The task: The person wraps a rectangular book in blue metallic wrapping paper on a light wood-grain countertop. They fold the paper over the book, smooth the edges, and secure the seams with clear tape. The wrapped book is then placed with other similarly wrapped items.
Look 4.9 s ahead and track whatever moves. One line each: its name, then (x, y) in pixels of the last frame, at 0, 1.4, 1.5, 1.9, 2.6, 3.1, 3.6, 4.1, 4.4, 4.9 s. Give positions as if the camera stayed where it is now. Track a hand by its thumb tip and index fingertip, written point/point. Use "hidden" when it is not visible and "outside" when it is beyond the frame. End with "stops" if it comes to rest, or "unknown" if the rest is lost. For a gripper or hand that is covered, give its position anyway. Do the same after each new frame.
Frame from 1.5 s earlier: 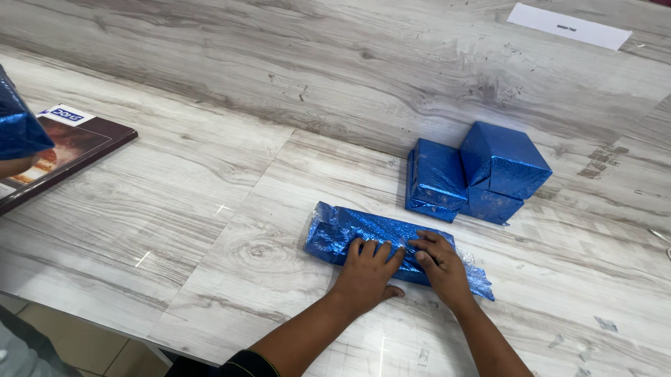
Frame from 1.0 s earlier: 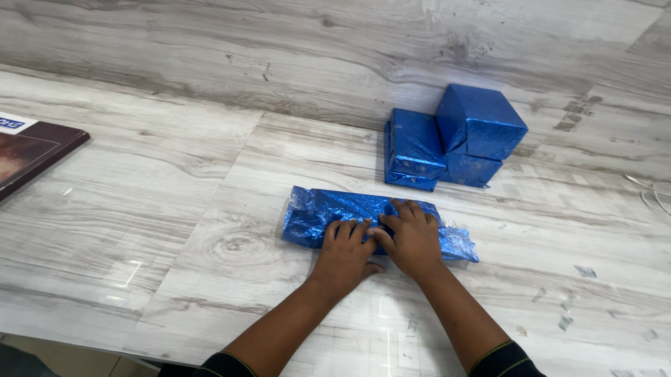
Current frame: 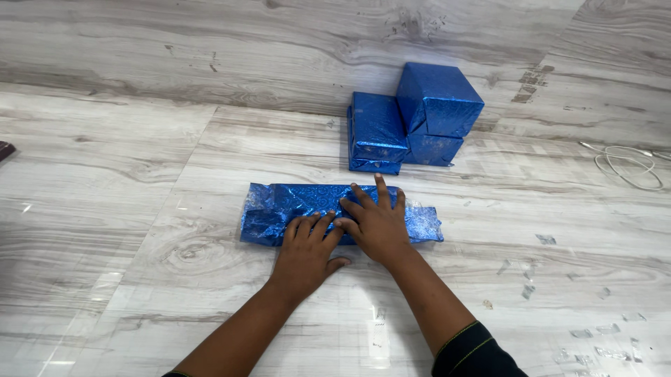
book partly wrapped in blue metallic paper: (335, 214) (339, 213) (337, 214) (336, 213) (330, 230) (315, 233) (317, 187) stops
left hand: (348, 263)/(341, 223) (314, 226)/(299, 205) (286, 211)/(273, 197) (274, 205)/(256, 186) (288, 276)/(287, 278) (281, 296)/(309, 221) (307, 235)/(292, 211) (299, 240)/(296, 220) (301, 242)/(293, 215) (303, 247)/(306, 230)
right hand: (336, 222)/(343, 202) (376, 209)/(375, 202) (364, 222)/(363, 221) (330, 266)/(331, 264) (351, 231)/(360, 239) (367, 294)/(342, 221) (350, 240)/(354, 212) (344, 228)/(359, 210) (366, 239)/(359, 217) (359, 242)/(354, 228)

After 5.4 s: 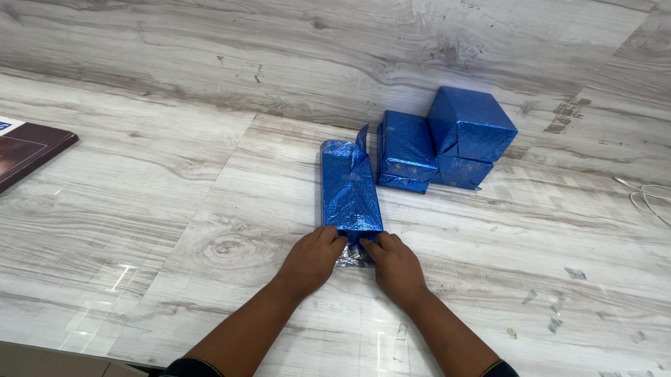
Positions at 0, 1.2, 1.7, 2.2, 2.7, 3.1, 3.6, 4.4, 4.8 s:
left hand: (333, 251)/(341, 242) (341, 247)/(347, 234) (331, 244)/(351, 223) (345, 254)/(352, 225) (347, 253)/(344, 252) (321, 234)/(336, 219) (324, 229)/(330, 222) (335, 242)/(345, 235) (337, 242)/(341, 241)
right hand: (380, 258)/(362, 240) (364, 249)/(372, 231) (381, 250)/(366, 233) (373, 253)/(362, 224) (380, 251)/(362, 227) (381, 240)/(369, 219) (376, 234)/(367, 228) (383, 257)/(369, 245) (382, 258)/(372, 252)

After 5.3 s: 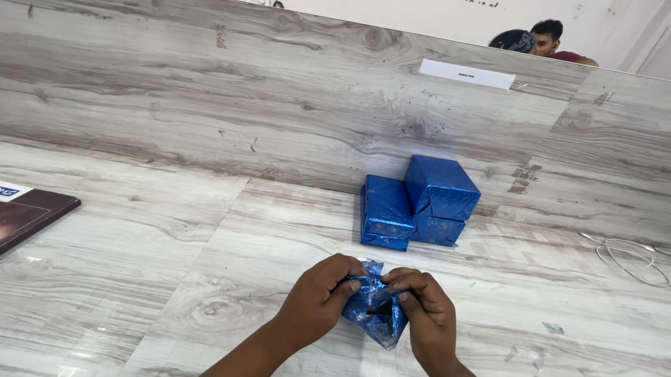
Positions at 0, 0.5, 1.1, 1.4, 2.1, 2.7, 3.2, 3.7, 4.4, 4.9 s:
book partly wrapped in blue metallic paper: (369, 306) (365, 338) (365, 337) (364, 339) (366, 335) (366, 335) (366, 328) (376, 324) (377, 320) (370, 324)
left hand: (356, 286)/(360, 280) (374, 275)/(366, 284) (368, 278)/(363, 278) (369, 285)/(365, 272) (367, 282)/(356, 278) (371, 279)/(368, 274) (376, 270)/(364, 272) (381, 326)/(364, 278) (378, 293)/(366, 292) (374, 280)/(375, 262)
right hand: (400, 295)/(395, 289) (413, 263)/(402, 263) (381, 274)/(378, 278) (380, 276)/(381, 262) (386, 264)/(388, 266) (382, 266)/(380, 277) (376, 270)/(375, 259) (419, 264)/(388, 275) (399, 289)/(389, 287) (397, 280)/(386, 282)

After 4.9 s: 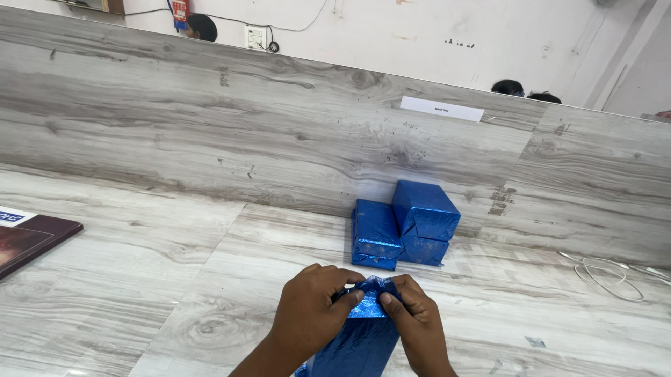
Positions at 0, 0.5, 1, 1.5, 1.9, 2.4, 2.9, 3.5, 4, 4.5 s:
book partly wrapped in blue metallic paper: (359, 339) (353, 351) (351, 338) (341, 333) (352, 269) (327, 304) (328, 316) (331, 296) (341, 326) (346, 329)
left hand: (360, 296)/(361, 279) (358, 301)/(358, 289) (350, 277)/(345, 294) (338, 262)/(333, 284) (342, 253)/(329, 264) (328, 354)/(328, 332) (314, 296)/(290, 279) (313, 267)/(305, 230) (329, 292)/(323, 245) (337, 300)/(339, 248)
right hand: (383, 297)/(373, 300) (380, 308)/(374, 285) (378, 276)/(373, 290) (364, 260)/(364, 283) (366, 265)/(371, 255) (347, 358)/(353, 337) (352, 302)/(358, 295) (364, 298)/(359, 297) (372, 300)/(376, 273) (377, 306)/(382, 270)

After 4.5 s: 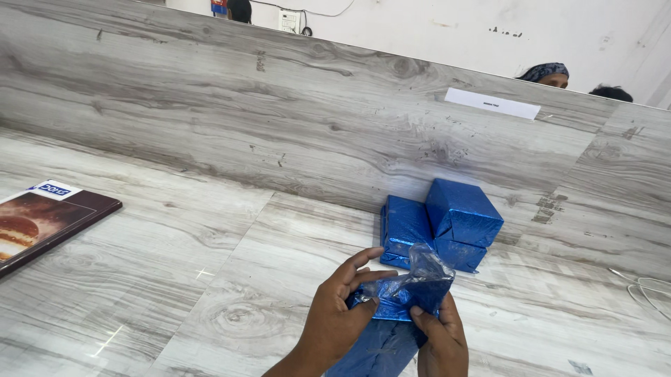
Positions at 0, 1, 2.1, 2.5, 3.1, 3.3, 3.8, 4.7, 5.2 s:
book partly wrapped in blue metallic paper: (384, 335) (374, 315) (358, 291) (358, 288) (357, 287) (357, 284) (357, 278) stops
left hand: (377, 304)/(382, 249) (373, 261)/(383, 219) (325, 344)/(333, 303) (334, 335)/(338, 321) (344, 332)/(343, 321) (344, 336)/(346, 321) (348, 342)/(347, 324) (347, 357)/(344, 338) (345, 350)/(343, 340)
right hand: (417, 313)/(423, 274) (408, 265)/(401, 246) (384, 364)/(393, 327) (383, 350)/(377, 333) (376, 346)/(368, 335) (376, 344)/(367, 329) (374, 344)/(367, 327) (367, 350)/(364, 334) (364, 352)/(362, 331)

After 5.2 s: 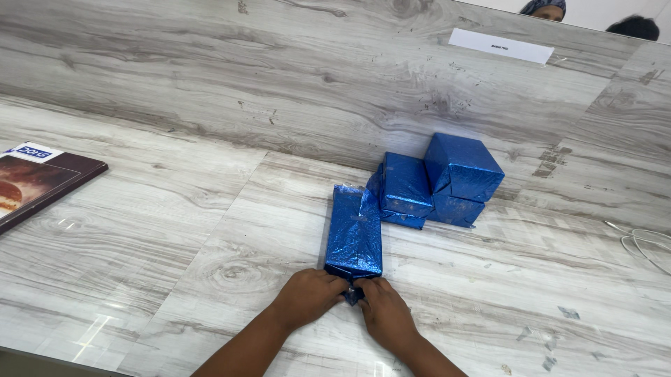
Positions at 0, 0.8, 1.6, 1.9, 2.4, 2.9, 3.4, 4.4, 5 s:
left hand: (342, 301)/(340, 292) (339, 286)/(343, 282) (344, 274)/(344, 270) (348, 272)/(348, 269) (352, 266)/(350, 263) (357, 281)/(364, 269) (343, 270)/(357, 259) (353, 288)/(361, 268) (345, 290)/(354, 267)
right hand: (360, 303)/(358, 284) (368, 300)/(358, 280) (364, 283)/(371, 267) (363, 279)/(369, 272) (366, 267)/(369, 268) (365, 264)/(368, 265) (365, 260)/(374, 250) (548, 302)/(552, 298) outside

